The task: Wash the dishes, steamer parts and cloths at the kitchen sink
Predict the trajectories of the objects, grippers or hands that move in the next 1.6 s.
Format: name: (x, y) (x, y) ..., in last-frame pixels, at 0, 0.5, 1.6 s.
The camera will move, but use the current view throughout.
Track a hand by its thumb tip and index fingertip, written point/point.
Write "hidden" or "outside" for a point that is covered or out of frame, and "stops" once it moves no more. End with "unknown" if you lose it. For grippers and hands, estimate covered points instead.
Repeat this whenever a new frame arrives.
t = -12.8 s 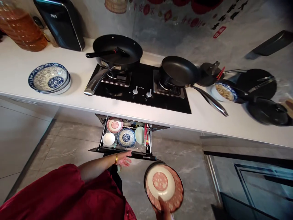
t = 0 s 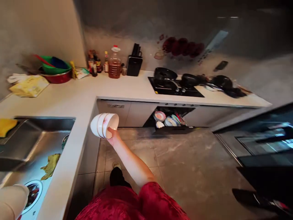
stack of white bowls with red print: (104, 125) (192, 164) (195, 130)
stack of white bowls: hidden (129, 143) (167, 129)
right hand: (107, 127)/(108, 124) (195, 165)/(193, 164) (197, 128)/(196, 131)

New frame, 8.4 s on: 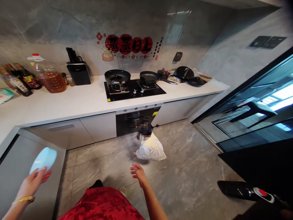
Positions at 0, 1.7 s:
light blue bowl: (43, 162) (127, 118)
black dish drawer: (135, 121) (139, 115)
left hand: (46, 164)/(47, 171) (126, 121)/(126, 122)
right hand: (133, 167)/(133, 165) (140, 117)/(138, 117)

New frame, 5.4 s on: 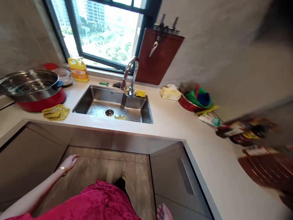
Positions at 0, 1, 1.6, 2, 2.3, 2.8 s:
green cloth: hidden (128, 120) (130, 110) stops
chrome faucet: (130, 75) (130, 75) (130, 75) (137, 74) stops
left hand: (77, 158)/(80, 159) (79, 117)/(79, 117) (84, 114)/(85, 113) stops
right hand: (164, 197)/(163, 200) (129, 117)/(130, 116) (133, 105)/(133, 107) (134, 91)/(135, 90) (137, 95)/(136, 94) (132, 89)/(134, 93)

